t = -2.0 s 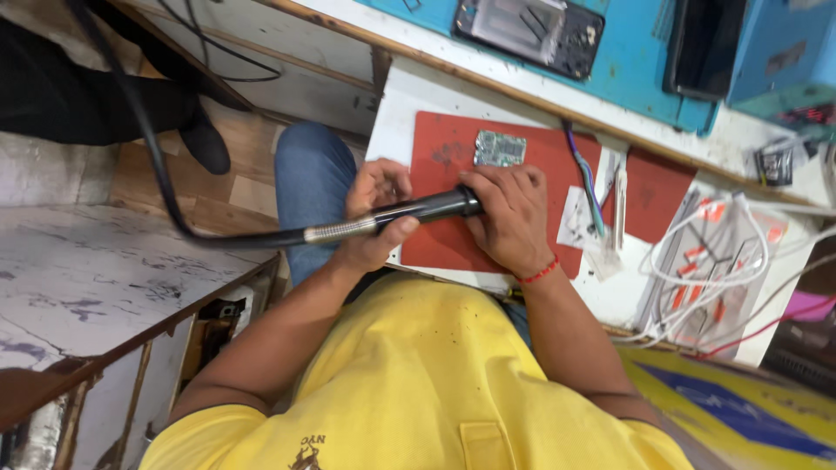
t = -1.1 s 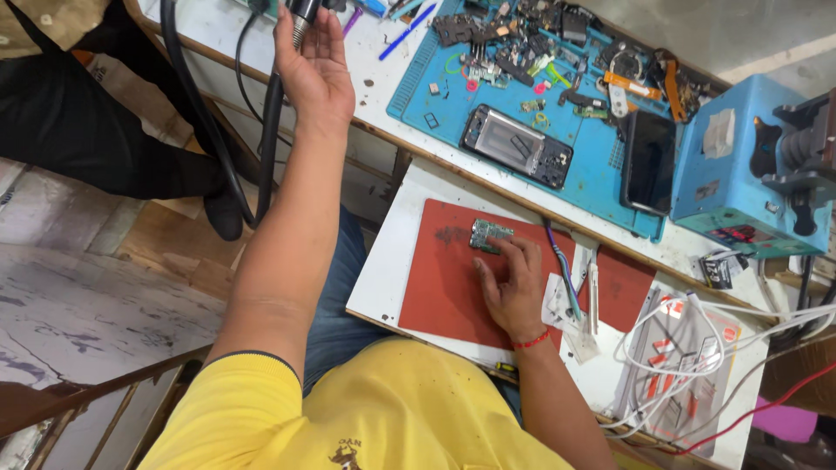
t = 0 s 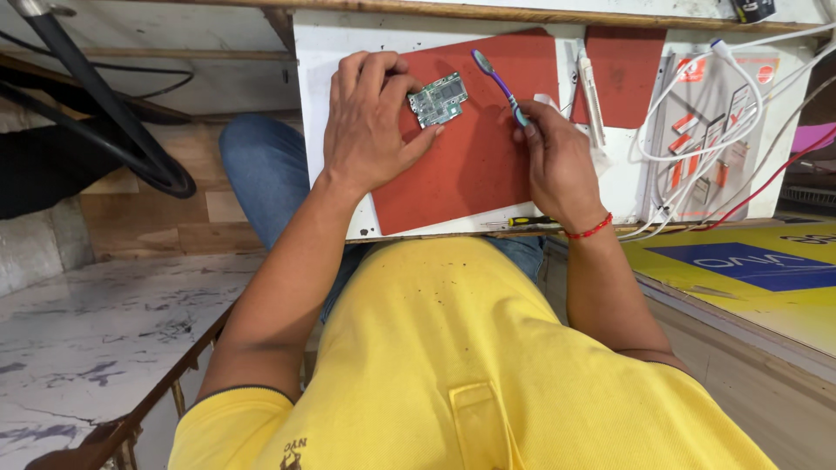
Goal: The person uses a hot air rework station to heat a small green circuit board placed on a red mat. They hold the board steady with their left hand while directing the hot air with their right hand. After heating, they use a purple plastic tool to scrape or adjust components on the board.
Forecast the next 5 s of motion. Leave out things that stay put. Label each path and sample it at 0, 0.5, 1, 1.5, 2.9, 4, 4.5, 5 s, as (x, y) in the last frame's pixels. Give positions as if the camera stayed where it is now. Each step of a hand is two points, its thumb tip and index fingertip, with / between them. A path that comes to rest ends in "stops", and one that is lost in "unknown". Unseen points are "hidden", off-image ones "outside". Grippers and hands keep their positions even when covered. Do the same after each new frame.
purple toothbrush: (504, 90) (475, 110) (483, 95) (467, 89) (447, 124) (467, 95) (473, 116) (472, 102)
left hand: (434, 131)/(414, 93) (433, 131)/(417, 91) (435, 129)/(417, 91) (427, 125)/(413, 88) (428, 128)/(417, 88) (430, 130)/(418, 89) (429, 125)/(419, 88) (432, 123)/(417, 75)
right hand: (532, 127)/(521, 113) (501, 142)/(488, 117) (503, 148)/(481, 111) (497, 156)/(471, 114) (496, 154)/(463, 114) (498, 144)/(473, 98) (508, 148)/(484, 101) (499, 146)/(479, 102)

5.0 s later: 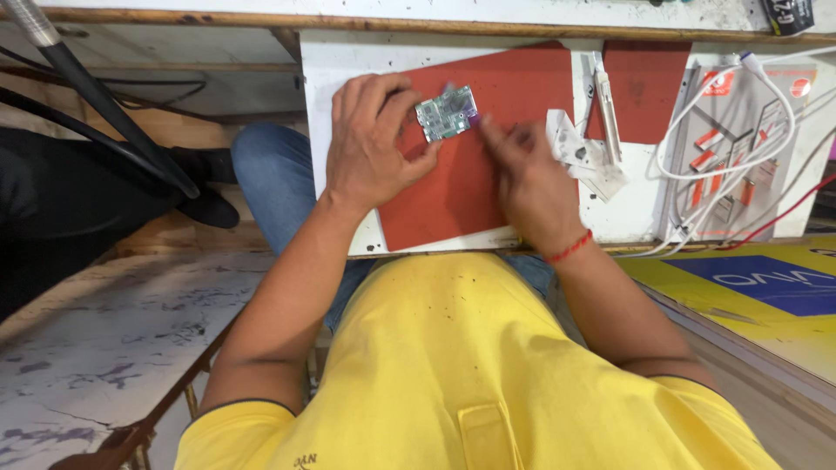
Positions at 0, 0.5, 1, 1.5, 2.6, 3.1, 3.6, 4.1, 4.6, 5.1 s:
purple toothbrush: (473, 117) (471, 100) (454, 118) (440, 127) (458, 107) (445, 131) (452, 136) (462, 126) (449, 128) (459, 111)
left hand: (433, 139)/(416, 94) (425, 139)/(410, 103) (428, 138)/(411, 100) (424, 138)/(403, 104) (424, 136)/(402, 104) (430, 138)/(410, 101) (431, 136)/(410, 102) (432, 137)/(412, 112) (431, 137)/(410, 101) (430, 140)/(408, 108)
right hand: (503, 160)/(480, 118) (501, 164)/(471, 121) (490, 165)/(459, 126) (486, 160)/(454, 119) (494, 167)/(465, 126) (491, 166)/(459, 126) (503, 162)/(469, 124) (507, 156)/(479, 115) (499, 162)/(468, 123) (495, 160)/(465, 119)

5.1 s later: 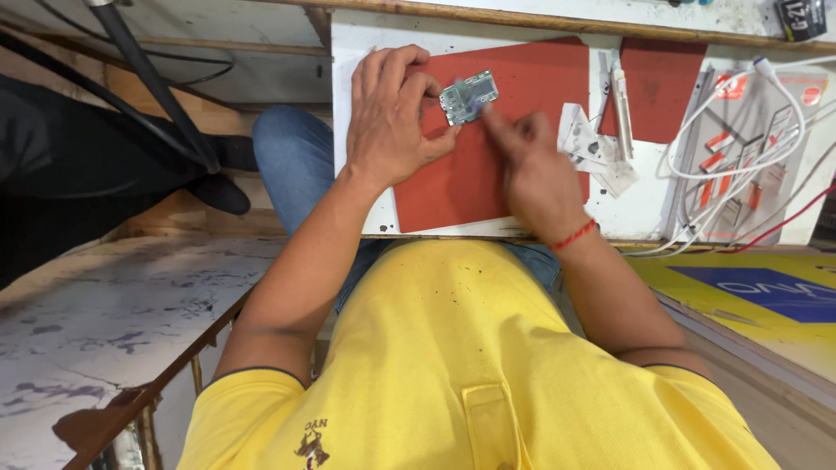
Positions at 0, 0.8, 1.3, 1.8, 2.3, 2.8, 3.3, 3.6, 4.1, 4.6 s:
purple toothbrush: (479, 103) (478, 117) (478, 125) (494, 126) (488, 103) (481, 107) (484, 85) (476, 95) (468, 117) (465, 116)
left hand: (449, 130)/(430, 97) (453, 130)/(435, 98) (455, 132)/(438, 96) (454, 120)/(436, 89) (454, 124)/(434, 89) (449, 128)/(432, 96) (453, 127)/(431, 80) (446, 128)/(433, 93) (450, 130)/(433, 90) (448, 131)/(426, 96)
right hand: (511, 153)/(485, 110) (520, 158)/(482, 109) (526, 164)/(491, 117) (522, 160)/(499, 113) (521, 147)/(498, 102) (520, 149)/(492, 107) (515, 146)/(486, 100) (509, 151)/(479, 112) (508, 154)/(480, 120) (502, 148)/(473, 109)

